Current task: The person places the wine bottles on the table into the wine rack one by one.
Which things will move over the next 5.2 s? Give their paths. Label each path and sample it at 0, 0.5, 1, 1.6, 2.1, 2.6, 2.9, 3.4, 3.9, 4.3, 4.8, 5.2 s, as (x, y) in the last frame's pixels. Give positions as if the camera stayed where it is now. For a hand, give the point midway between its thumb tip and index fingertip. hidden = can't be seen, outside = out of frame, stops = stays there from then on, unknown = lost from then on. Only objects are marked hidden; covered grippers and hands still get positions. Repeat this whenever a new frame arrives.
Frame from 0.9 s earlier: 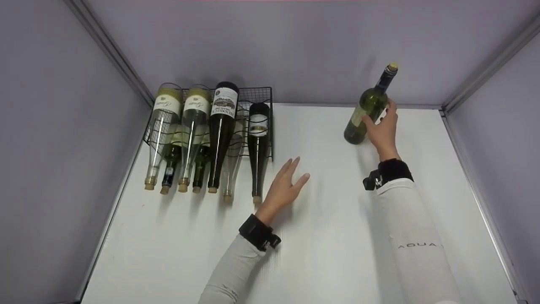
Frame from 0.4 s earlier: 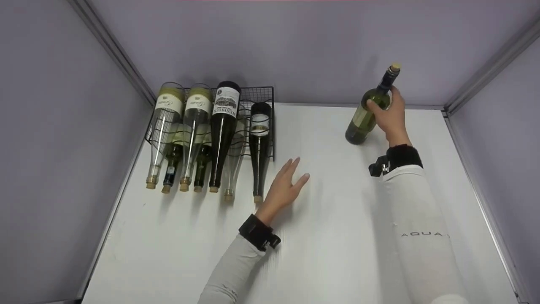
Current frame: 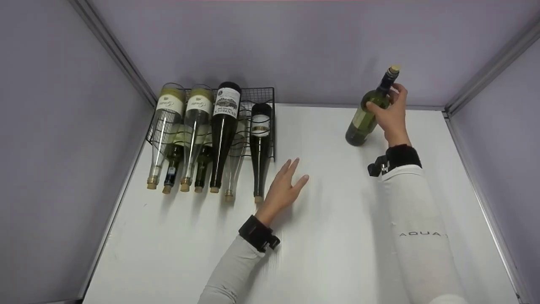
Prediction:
green wine bottle with pale yellow and grey labels: (370, 111) (368, 118) (367, 123) (361, 131) (353, 135) (344, 143) (342, 146) (339, 147) (335, 145) (333, 145) (330, 147) (321, 139)
right hand: (380, 92) (372, 104) (366, 111) (360, 124) (348, 133) (333, 148) (326, 156) (317, 164) (312, 168) (313, 166) (316, 163) (324, 153)

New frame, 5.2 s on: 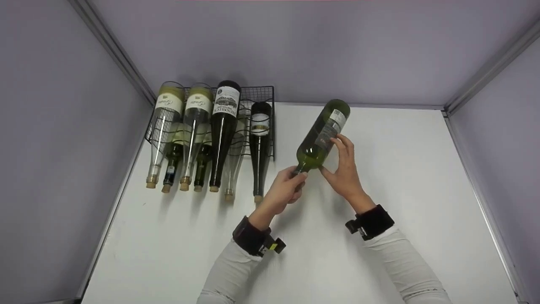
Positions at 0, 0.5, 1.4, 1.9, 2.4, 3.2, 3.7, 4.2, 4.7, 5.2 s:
green wine bottle with pale yellow and grey labels: (321, 139) (311, 132) (284, 121) (263, 118) (254, 121) stops
left hand: (307, 174) (300, 170) (281, 161) (266, 156) (258, 155) (257, 149) (258, 151) (256, 154) (256, 150) (251, 150)
right hand: (323, 152) (317, 149) (304, 151) (302, 151) (294, 152) stops

